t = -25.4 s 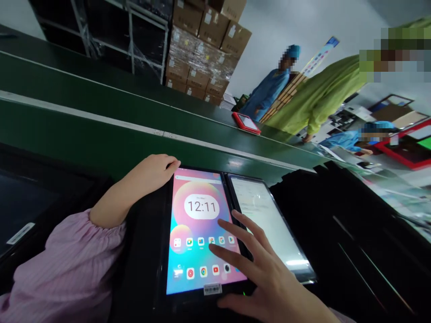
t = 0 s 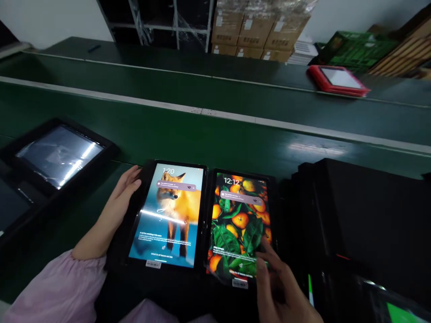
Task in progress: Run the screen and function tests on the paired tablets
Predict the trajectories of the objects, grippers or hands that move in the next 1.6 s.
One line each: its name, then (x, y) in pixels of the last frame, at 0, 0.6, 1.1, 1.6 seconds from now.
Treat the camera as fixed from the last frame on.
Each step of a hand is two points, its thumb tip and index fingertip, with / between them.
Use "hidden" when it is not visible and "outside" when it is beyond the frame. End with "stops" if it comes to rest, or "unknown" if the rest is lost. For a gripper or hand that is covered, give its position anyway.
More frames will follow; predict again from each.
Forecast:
left hand: (140, 177)/(139, 164) (153, 224)/(143, 177) (136, 190)/(126, 169) (135, 203)/(126, 171)

